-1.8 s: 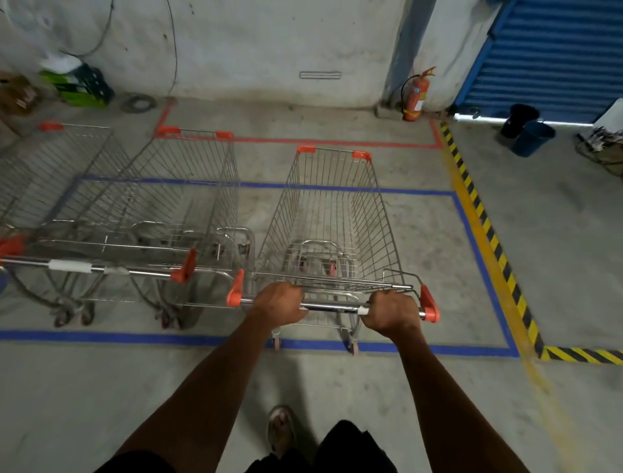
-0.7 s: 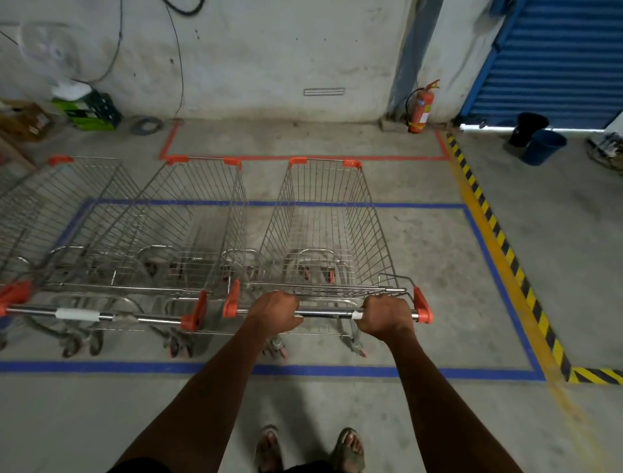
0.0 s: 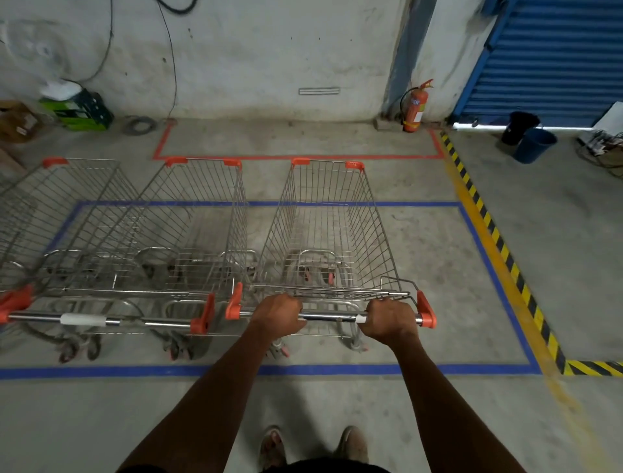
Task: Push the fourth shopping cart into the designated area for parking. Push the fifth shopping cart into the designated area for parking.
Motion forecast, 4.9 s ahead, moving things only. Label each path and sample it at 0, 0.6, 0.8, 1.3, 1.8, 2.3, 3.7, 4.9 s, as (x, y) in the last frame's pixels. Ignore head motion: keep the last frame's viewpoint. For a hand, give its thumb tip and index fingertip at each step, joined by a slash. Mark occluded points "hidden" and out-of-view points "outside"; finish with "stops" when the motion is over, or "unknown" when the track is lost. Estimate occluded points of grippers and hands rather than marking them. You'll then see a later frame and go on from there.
left hand: (303, 318)/(294, 313) (301, 323)/(291, 318) (301, 324)/(291, 319) (301, 324)/(290, 319) (302, 323)/(292, 316) (287, 324)/(286, 311) unknown
right hand: (363, 317)/(375, 319) (361, 323)/(373, 327) (361, 324)/(374, 329) (362, 325)/(374, 328) (358, 323)/(373, 325) (332, 320)/(357, 320) outside unknown

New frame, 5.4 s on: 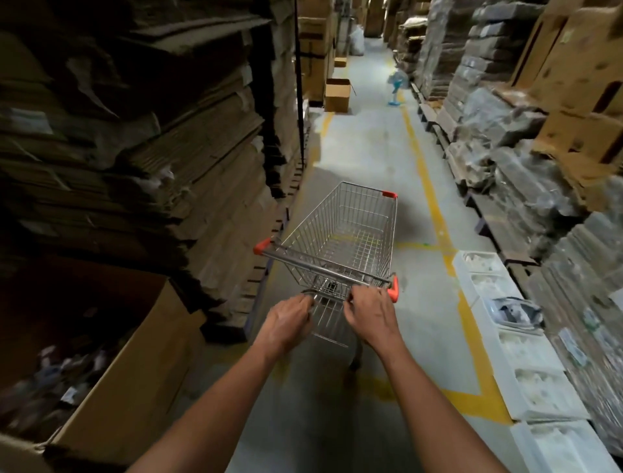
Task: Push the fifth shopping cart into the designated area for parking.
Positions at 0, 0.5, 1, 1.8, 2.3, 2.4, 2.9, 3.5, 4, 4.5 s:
wire shopping cart with one orange front corner: (343, 244) (349, 249) (355, 251) (406, 254) (434, 272) (438, 274) (466, 293) (491, 342) (503, 379) (495, 414)
left hand: (312, 314)/(310, 309) (303, 284)/(313, 269) (321, 270)/(318, 266) (345, 243)/(346, 240) (351, 236)/(355, 232) (362, 232)/(365, 232) (385, 221)/(388, 222) (420, 225)/(425, 224) (454, 239)/(466, 238) (478, 263)/(484, 272)
right hand: (347, 302)/(353, 301) (331, 281)/(339, 280) (340, 272)/(351, 275) (362, 254)/(370, 259) (369, 249)/(375, 256) (367, 246)/(373, 252) (382, 235)/(384, 239) (413, 234)/(412, 241) (434, 246)/(428, 249) (460, 261)/(447, 267)

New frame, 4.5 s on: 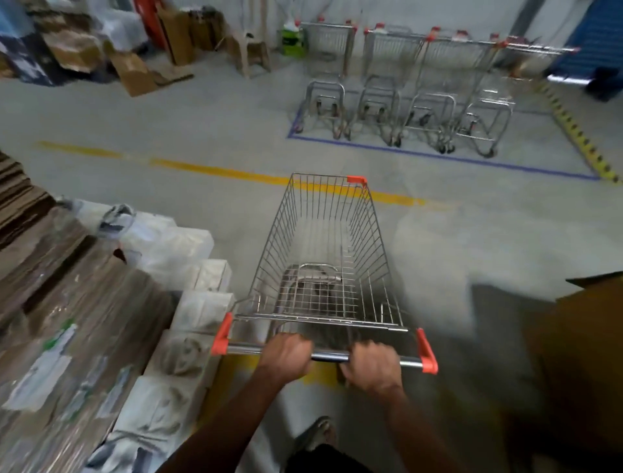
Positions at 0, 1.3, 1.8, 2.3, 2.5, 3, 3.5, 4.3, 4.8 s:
wire shopping cart with one orange front corner: (324, 261) (421, 163) (481, 137) (527, 119) (546, 111) (591, 101) outside outside (621, 59)
left hand: (308, 363)/(301, 353) (390, 203)/(384, 200) (453, 164)/(444, 161) (497, 141)/(491, 141) (517, 132)/(511, 132) (567, 118)/(560, 119) (614, 106)/(604, 108) outside/(621, 89) outside/(618, 76)
right hand: (342, 361)/(359, 357) (408, 209)/(419, 215) (475, 170)/(482, 177) (528, 147)/(532, 153) (547, 138)/(550, 142) (594, 126)/(599, 131) outside outside outside

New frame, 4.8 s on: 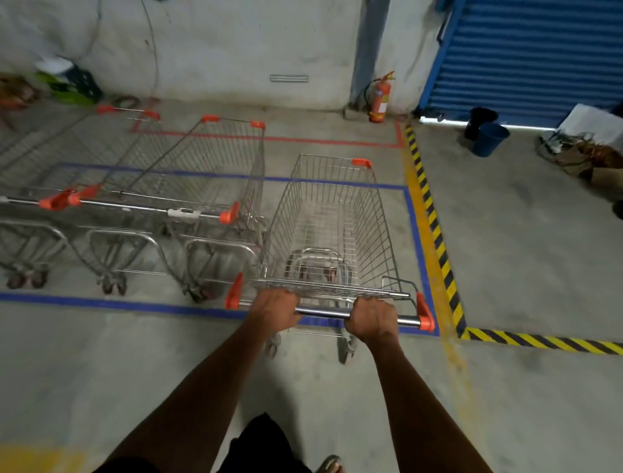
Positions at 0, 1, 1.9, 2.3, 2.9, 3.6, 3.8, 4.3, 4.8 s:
wire shopping cart with two orange front corners: (200, 190) (200, 190) (200, 190) (200, 190) (200, 190) (200, 190) (200, 190) (215, 184) (214, 182)
wire shopping cart with one orange front corner: (331, 234) (333, 187) (331, 188) (333, 188) (334, 183) (340, 186) stops
left hand: (297, 313)/(290, 306) (309, 222)/(302, 222) (310, 225)/(304, 225) (311, 226)/(304, 225) (312, 223)/(309, 218) (262, 218)/(268, 193) (218, 224)/(220, 196) (205, 216)/(199, 216) (202, 214)/(201, 211)
right hand: (349, 315)/(359, 311) (348, 225)/(357, 226) (349, 228)/(357, 231) (350, 227)/(358, 230) (352, 225)/(360, 227) (262, 209)/(278, 197) (224, 211)/(234, 198) (223, 220)/(234, 218) (219, 214)/(229, 215)

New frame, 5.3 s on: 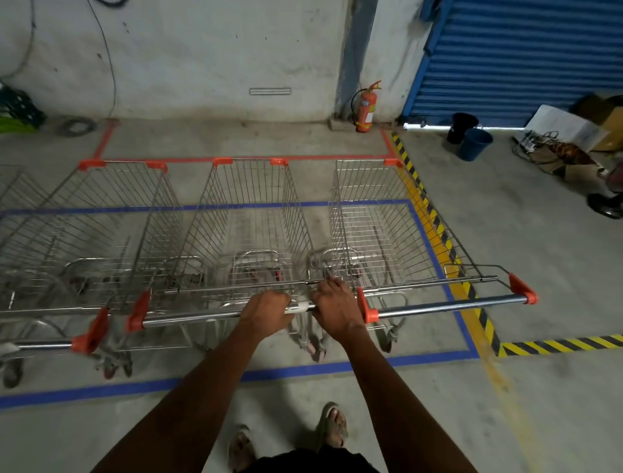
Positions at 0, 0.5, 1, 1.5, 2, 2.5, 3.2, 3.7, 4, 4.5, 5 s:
wire shopping cart with one orange front corner: (394, 236) (394, 236) (394, 236) (388, 229) (388, 230) (389, 229) (379, 224) (384, 228) (384, 230) (375, 222) (375, 222)
left hand: (293, 312)/(285, 306) (294, 309)/(291, 301) (295, 310)/(284, 305) (298, 310)/(284, 306) (301, 315)/(288, 307) (335, 311)/(327, 302) (339, 310)/(334, 303) (339, 309)/(333, 304) (336, 313)/(334, 304) (269, 329)/(269, 301) (82, 376)/(88, 328)
right hand: (312, 310)/(314, 301) (316, 310)/(320, 306) (332, 314)/(336, 278) (323, 312)/(333, 295) (334, 314)/(353, 274) (362, 301)/(371, 314) (352, 303)/(361, 310) (353, 311)/(361, 315) (347, 313)/(354, 309) (278, 328)/(285, 290) (112, 370)/(109, 329)

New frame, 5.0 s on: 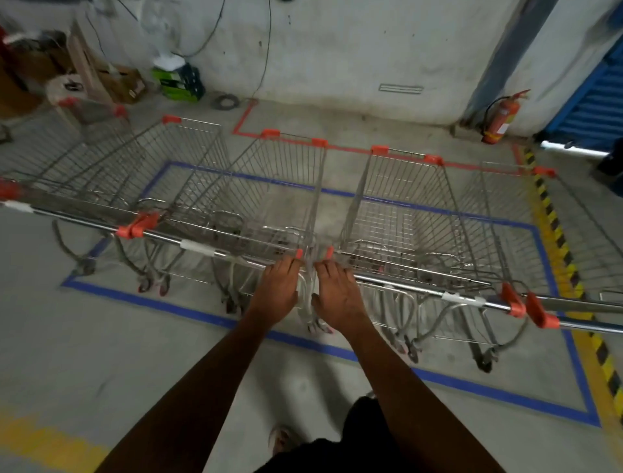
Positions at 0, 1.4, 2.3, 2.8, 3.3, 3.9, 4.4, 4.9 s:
wire shopping cart with white handle label and two orange corners: (258, 203) (265, 206) (267, 205) (270, 202) (281, 203) stops
wire shopping cart with white handle label and one orange corner: (146, 180) (146, 180) (146, 180) (146, 180) (146, 180) (156, 183) (165, 186) (172, 187)
left hand: (292, 297)/(300, 261) (242, 258)/(239, 255) (255, 256)/(251, 253) (239, 258)/(245, 244) (115, 252)/(120, 222) (82, 230)/(81, 228) (91, 232)/(90, 231) (56, 226)/(65, 206)
right hand: (315, 299)/(317, 266) (251, 263)/(259, 265) (262, 257)/(272, 260) (246, 261)/(266, 254) (112, 245)/(118, 222) (71, 217)/(104, 223) (82, 217)/(110, 230) (60, 203)/(72, 204)

